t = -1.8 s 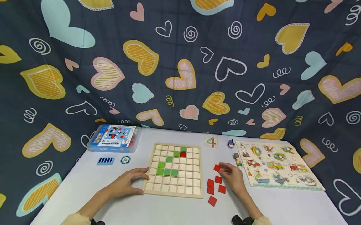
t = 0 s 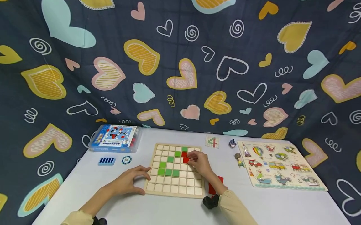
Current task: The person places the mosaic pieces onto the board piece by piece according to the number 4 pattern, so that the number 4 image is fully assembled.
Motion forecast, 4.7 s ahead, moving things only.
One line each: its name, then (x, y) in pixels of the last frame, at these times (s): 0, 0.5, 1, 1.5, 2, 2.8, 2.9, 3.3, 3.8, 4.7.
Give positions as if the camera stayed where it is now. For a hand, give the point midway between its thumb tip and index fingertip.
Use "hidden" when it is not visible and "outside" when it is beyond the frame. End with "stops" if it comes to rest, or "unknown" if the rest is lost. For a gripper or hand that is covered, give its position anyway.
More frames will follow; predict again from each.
red square mosaic tile: (220, 179) (220, 179) (220, 179) (219, 176) (213, 169) (189, 167) (187, 166) (184, 166) stops
red square mosaic tile: (224, 189) (224, 189) (224, 189) (224, 189) (224, 189) (224, 189) (224, 189) (224, 189) (224, 189) (219, 181)
right hand: (185, 159) (188, 158) (217, 171) (219, 176) (213, 170) (189, 167) (187, 166) (184, 166) (212, 173) (220, 181)

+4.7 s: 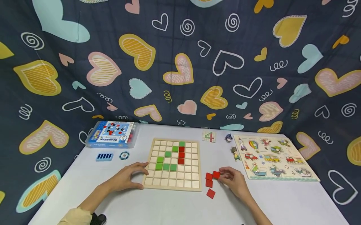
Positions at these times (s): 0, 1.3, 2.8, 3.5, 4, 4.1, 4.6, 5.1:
red square mosaic tile: (216, 175) (180, 167) stops
red square mosaic tile: (209, 176) (209, 176) (200, 173) (181, 175) stops
right hand: (217, 175) (181, 167) (200, 172) (181, 174) (198, 176) (205, 179) (205, 183) (204, 179)

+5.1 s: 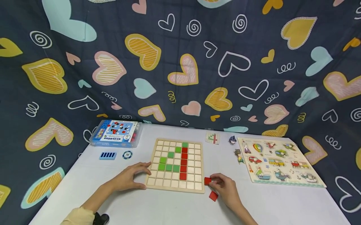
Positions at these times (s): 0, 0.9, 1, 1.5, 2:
red square mosaic tile: (208, 181) (183, 184) stops
right hand: (206, 181) (181, 184) (181, 184) (205, 188) (212, 198)

